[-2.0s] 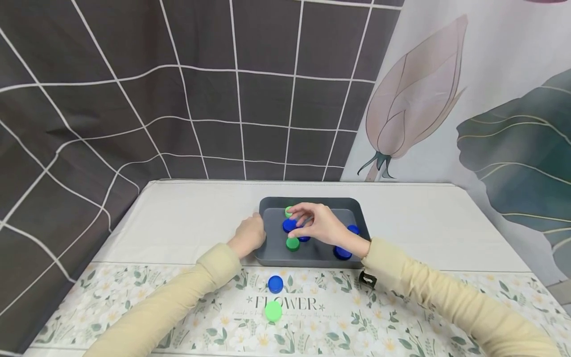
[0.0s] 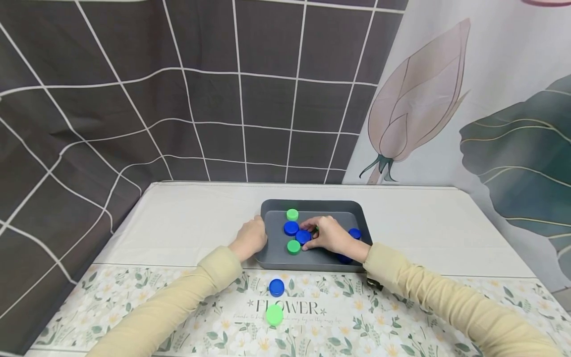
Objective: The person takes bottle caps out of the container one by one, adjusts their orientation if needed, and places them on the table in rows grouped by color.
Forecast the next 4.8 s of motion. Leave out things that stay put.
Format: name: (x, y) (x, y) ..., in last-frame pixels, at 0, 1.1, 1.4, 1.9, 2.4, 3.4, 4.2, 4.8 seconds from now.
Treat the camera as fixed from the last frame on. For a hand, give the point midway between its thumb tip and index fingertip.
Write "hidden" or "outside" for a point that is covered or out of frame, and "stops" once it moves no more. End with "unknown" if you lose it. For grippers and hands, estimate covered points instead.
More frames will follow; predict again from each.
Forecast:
blue bottle cap: (303, 237) (305, 233) (308, 230) (309, 235) (308, 245) (299, 271) (298, 288) (299, 289)
right hand: (304, 239) (306, 235) (309, 232) (310, 238) (309, 250) (299, 276) (299, 292) (300, 293)

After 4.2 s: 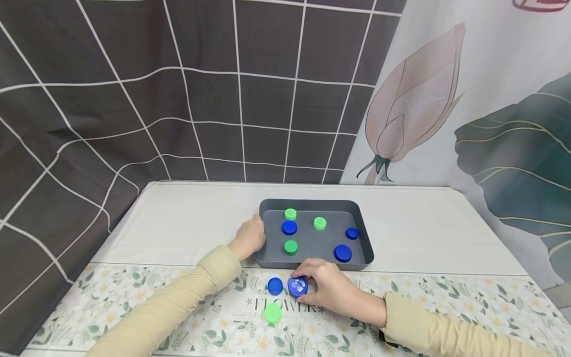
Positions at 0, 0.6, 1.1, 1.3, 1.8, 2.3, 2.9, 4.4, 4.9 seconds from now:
right hand: (298, 290) (298, 291) (299, 290) (299, 290) (298, 287) (297, 258) (308, 227) (320, 217) (321, 222)

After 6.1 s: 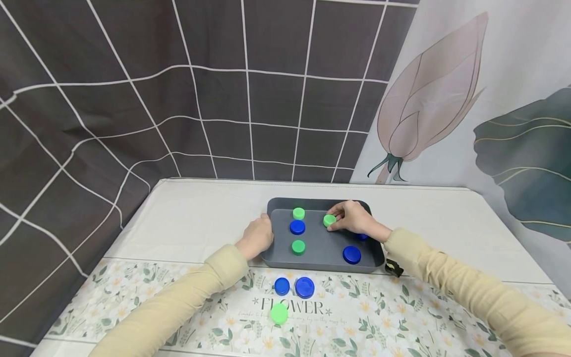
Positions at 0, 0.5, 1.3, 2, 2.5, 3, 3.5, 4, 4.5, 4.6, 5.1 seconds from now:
light green bottle cap: (329, 220) (330, 218) (324, 233) (310, 255) (307, 273) (305, 295) (304, 309) (303, 314) stops
right hand: (332, 223) (333, 221) (326, 238) (312, 260) (308, 281) (306, 302) (305, 317) (303, 322) (303, 322) (302, 322) (298, 321)

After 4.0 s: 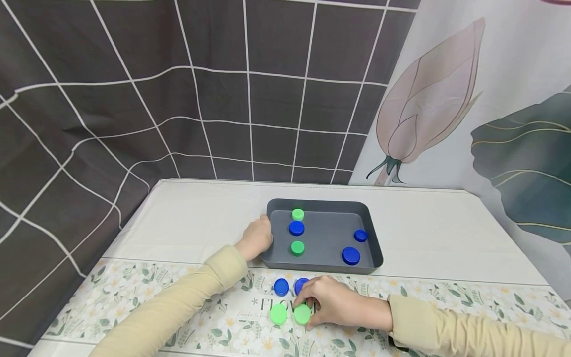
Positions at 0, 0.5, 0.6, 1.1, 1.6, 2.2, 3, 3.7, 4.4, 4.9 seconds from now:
right hand: (303, 322) (302, 323) (302, 323) (298, 321) (303, 296) (327, 256) (349, 247) (352, 255) (353, 260) (352, 261)

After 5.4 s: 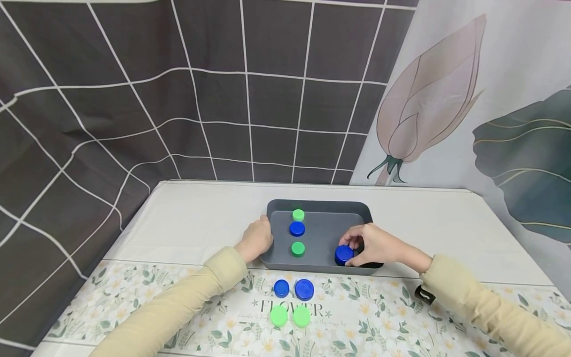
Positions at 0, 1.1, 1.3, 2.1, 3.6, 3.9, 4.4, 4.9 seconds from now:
large blue bottle cap: (344, 254) (337, 261) (336, 266) (332, 286) (332, 292) stops
right hand: (348, 258) (341, 266) (340, 271) (335, 291) (334, 296) (334, 296) (334, 296) (330, 287)

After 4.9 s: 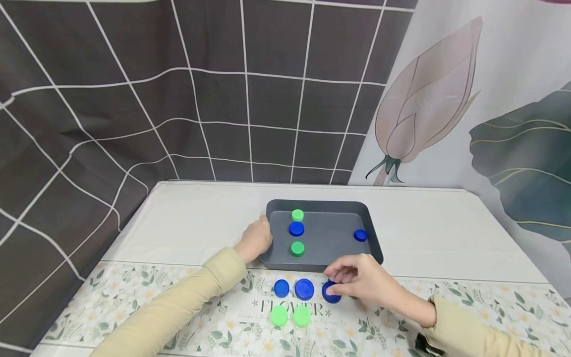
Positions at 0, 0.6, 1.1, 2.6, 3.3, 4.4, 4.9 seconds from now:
right hand: (330, 286) (324, 262) (319, 248) (302, 243) (297, 251) (302, 251) (306, 248)

